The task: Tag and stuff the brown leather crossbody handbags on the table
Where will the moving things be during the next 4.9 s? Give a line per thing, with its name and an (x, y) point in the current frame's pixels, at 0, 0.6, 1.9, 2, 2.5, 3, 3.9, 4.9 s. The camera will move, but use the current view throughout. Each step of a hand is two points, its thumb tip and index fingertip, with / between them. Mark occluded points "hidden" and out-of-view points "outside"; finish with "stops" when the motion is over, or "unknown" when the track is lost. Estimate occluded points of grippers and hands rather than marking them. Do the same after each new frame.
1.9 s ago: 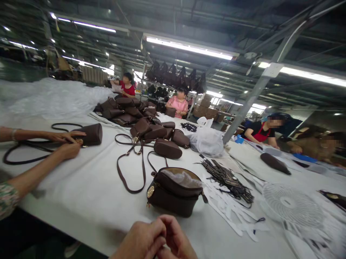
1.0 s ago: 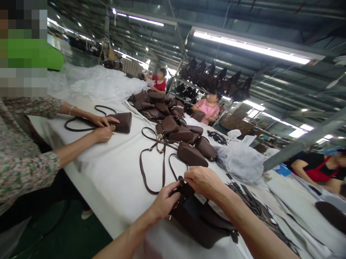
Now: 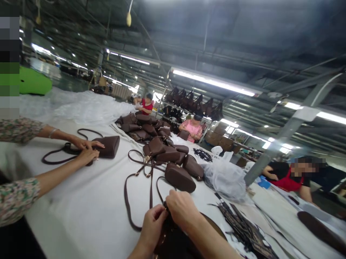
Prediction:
brown leather crossbody handbag: (187, 239) (185, 255) (188, 251) (188, 252) (190, 255) (191, 257) (183, 251) (198, 254)
black hang tag: hidden (164, 231) (166, 229) (165, 229) (177, 233) (173, 228) (155, 200) (161, 204)
left hand: (169, 209)/(168, 218) (163, 195)/(162, 199) (164, 197)/(164, 199) (165, 197)/(163, 198) (163, 198)/(160, 198) (164, 200)/(160, 200) (156, 198)/(152, 191) (161, 206)/(165, 202)
right hand: (173, 205)/(171, 206) (167, 203)/(167, 210) (167, 199)/(165, 205) (167, 199)/(164, 203) (174, 220)/(174, 227) (174, 228)/(171, 225) (158, 198)/(158, 200) (163, 212)/(163, 206)

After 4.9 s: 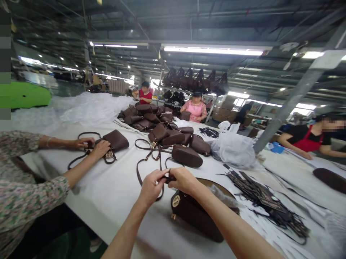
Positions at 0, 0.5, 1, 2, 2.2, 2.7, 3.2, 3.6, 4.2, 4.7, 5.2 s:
brown leather crossbody handbag: (202, 211) (210, 211) (222, 220) outside outside outside outside outside outside outside (217, 232)
black hang tag: (167, 179) (157, 203) (182, 172) (206, 241) (197, 232) (193, 237) (182, 228) (200, 220) (181, 242) (183, 231) (173, 211)
left hand: (167, 180)/(170, 177) (159, 195)/(158, 195) (184, 165)/(186, 161) (270, 202)/(255, 203) (230, 181)/(226, 180) (214, 176)/(205, 173) (186, 224)/(180, 216) (195, 201)/(194, 207) (201, 180)/(192, 158) (230, 161)/(222, 165) (175, 139)/(177, 142)
right hand: (170, 185)/(170, 180) (207, 211)/(202, 176) (240, 220)/(230, 198) (251, 175)/(268, 144) (259, 170)/(246, 161) (305, 183)/(290, 188) (283, 178)/(267, 183) (249, 169)/(228, 156) (273, 163)/(246, 153) (336, 156)/(293, 146) (301, 224)/(296, 230)

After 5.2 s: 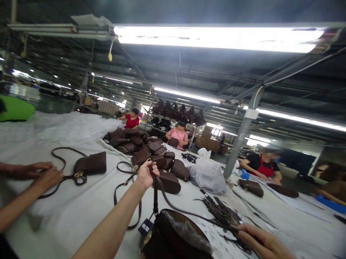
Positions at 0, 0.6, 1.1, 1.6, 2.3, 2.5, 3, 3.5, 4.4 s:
brown leather crossbody handbag: (177, 237) (180, 242) (180, 241) (180, 243) (180, 246) (181, 246) (180, 248) (181, 249) (199, 246)
black hang tag: (146, 228) (147, 225) (145, 227) (147, 226) (147, 225) (148, 223) (147, 225) (147, 223) (151, 233)
left hand: (155, 161)/(156, 163) (189, 176)/(188, 186) (183, 175)/(176, 177) (184, 169)/(183, 177) (178, 166)/(170, 167) (200, 193)/(193, 182) (199, 202)/(197, 199) (196, 209)/(196, 204) (189, 188)/(183, 190)
right hand: (234, 225)/(235, 234) (200, 170)/(201, 174) (211, 179)/(207, 179) (195, 201)/(190, 204) (214, 206)/(218, 217) (204, 194)/(207, 203) (204, 191)/(208, 193) (206, 193)/(204, 193) outside

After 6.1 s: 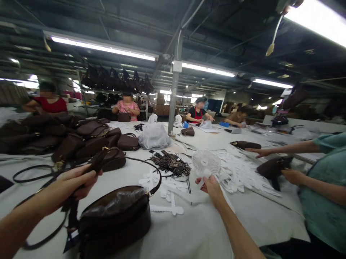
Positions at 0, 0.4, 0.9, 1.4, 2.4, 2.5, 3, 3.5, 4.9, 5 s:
brown leather crossbody handbag: hidden (99, 243) outside outside (83, 243) (80, 245) (82, 244) (74, 257) (79, 253) (79, 254)
white paper tie strip: (205, 180) (156, 212) (104, 221) (110, 221) (100, 204) (98, 203) (100, 187) (98, 195) (99, 190) (99, 187)
right hand: (201, 176)/(201, 178) (142, 190)/(148, 191) (86, 204)/(106, 198) (93, 202)/(104, 198) (103, 168)/(104, 176) (99, 168)/(101, 175) (94, 192)/(105, 188) (88, 196)/(96, 199) (97, 175)/(101, 178) (102, 168)/(102, 172)

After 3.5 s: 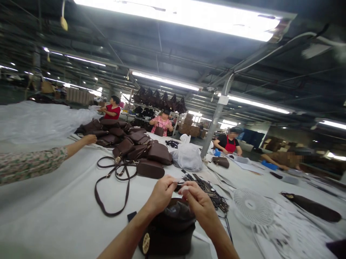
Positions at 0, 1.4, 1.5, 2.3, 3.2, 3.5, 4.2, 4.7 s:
brown leather crossbody handbag: (169, 230) (168, 230) (169, 230) (180, 225) (170, 226) (169, 230) (167, 223) (167, 218)
white paper tie strip: (180, 193) (177, 189) (177, 187) (180, 172) (195, 239) outside (184, 199) (180, 196)
left hand: (178, 182)/(181, 190) (174, 183)/(176, 184) (174, 183)/(176, 184) (185, 187)/(179, 192) (174, 209)/(176, 213) (169, 218)/(169, 209) (164, 193)/(169, 196) (182, 232)/(182, 235)
right hand: (183, 191)/(178, 195) (178, 177)/(179, 181) (181, 173)/(180, 177) (180, 187)/(181, 173) (194, 235)/(188, 242) (188, 246)/(182, 258) (179, 212)/(176, 213) (178, 209)/(175, 213)

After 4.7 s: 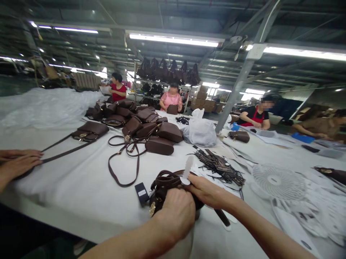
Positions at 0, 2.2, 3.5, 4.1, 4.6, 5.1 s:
brown leather crossbody handbag: (173, 193) (183, 193) (191, 199) (190, 202) (188, 195) (183, 201)
left hand: (188, 206)/(189, 208) (179, 208)/(174, 200) (179, 171)/(183, 173) (180, 172)/(185, 167) (176, 167)/(180, 162) (198, 208)/(206, 202)
right hand: (185, 185)/(182, 188) (183, 192)/(181, 191) (198, 182)/(188, 168) (184, 179)/(181, 178) (205, 187)/(202, 170) (211, 202)/(211, 200)

